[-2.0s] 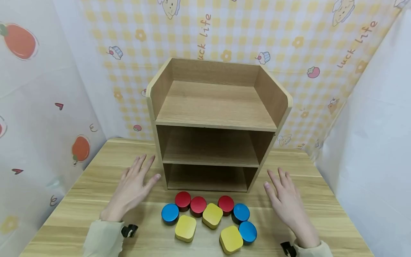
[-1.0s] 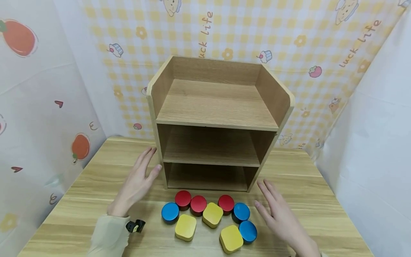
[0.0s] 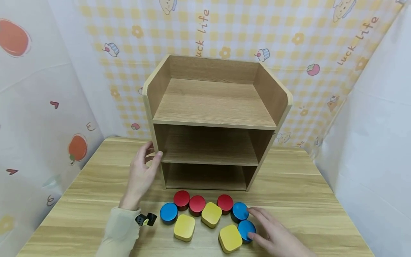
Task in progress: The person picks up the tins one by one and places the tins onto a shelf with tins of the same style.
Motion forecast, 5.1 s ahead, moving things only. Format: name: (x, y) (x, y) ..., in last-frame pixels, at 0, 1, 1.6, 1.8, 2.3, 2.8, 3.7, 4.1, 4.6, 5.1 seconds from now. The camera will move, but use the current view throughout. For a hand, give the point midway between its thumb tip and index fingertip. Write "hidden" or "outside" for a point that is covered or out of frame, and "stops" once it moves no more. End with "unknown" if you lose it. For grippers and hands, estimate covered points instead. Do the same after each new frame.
round blue tin: (246, 231) (247, 231) (247, 231) (247, 229) (246, 223) (241, 208) (209, 143) (188, 110) (171, 98) (171, 100)
right hand: (245, 223) (242, 234) (242, 234) (242, 233) (243, 225) (237, 209) (205, 144) (183, 109) (165, 98) (166, 99)

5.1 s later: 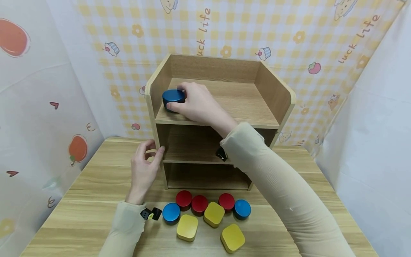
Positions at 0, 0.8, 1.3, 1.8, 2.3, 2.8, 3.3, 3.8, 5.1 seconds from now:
right hand: (168, 99) (166, 87) (182, 97) (222, 132) (244, 156) (243, 171) (239, 188) (238, 206) (240, 207)

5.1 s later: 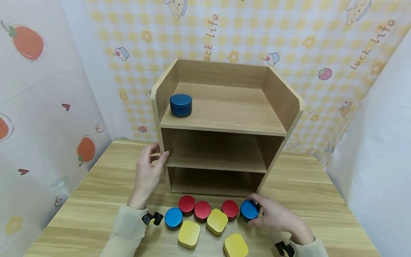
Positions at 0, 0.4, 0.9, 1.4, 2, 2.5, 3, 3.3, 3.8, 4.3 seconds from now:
round blue tin: (249, 211) (248, 203) (248, 190) (248, 147) (225, 105) (222, 103) (220, 104) stops
right hand: (244, 214) (243, 205) (243, 191) (242, 147) (218, 103) (215, 99) (214, 100) (214, 102) (214, 95) (223, 109)

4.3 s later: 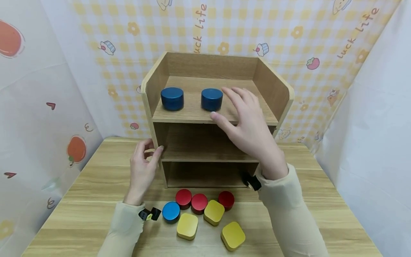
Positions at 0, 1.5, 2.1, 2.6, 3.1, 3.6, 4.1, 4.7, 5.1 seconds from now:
round blue tin: (171, 212) (171, 212) (171, 212) (169, 212) (171, 205) (176, 195) (182, 191) (192, 187) (204, 178)
right hand: (214, 101) (178, 181) (163, 210) (164, 216) (164, 207) (170, 197) (176, 192) (185, 189) (197, 181)

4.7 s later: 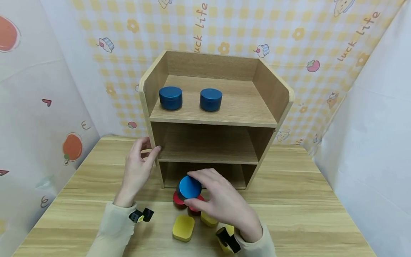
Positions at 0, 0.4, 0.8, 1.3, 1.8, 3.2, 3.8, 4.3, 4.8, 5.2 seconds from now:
round blue tin: (189, 188) (202, 180) (211, 175) (219, 171) (234, 161) (249, 108) (249, 100) stops
right hand: (183, 190) (195, 182) (204, 178) (213, 173) (231, 162) (247, 102) (246, 94) stops

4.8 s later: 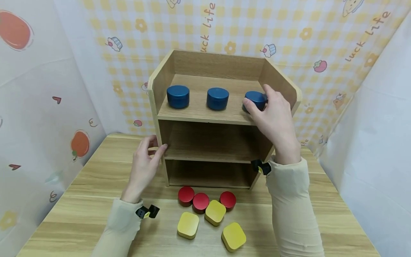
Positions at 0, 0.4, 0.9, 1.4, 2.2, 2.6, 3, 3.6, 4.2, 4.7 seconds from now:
right hand: (253, 90) (251, 91) (259, 113) (264, 132) (247, 155) (235, 166) (230, 186) (228, 198) (225, 201) (224, 201)

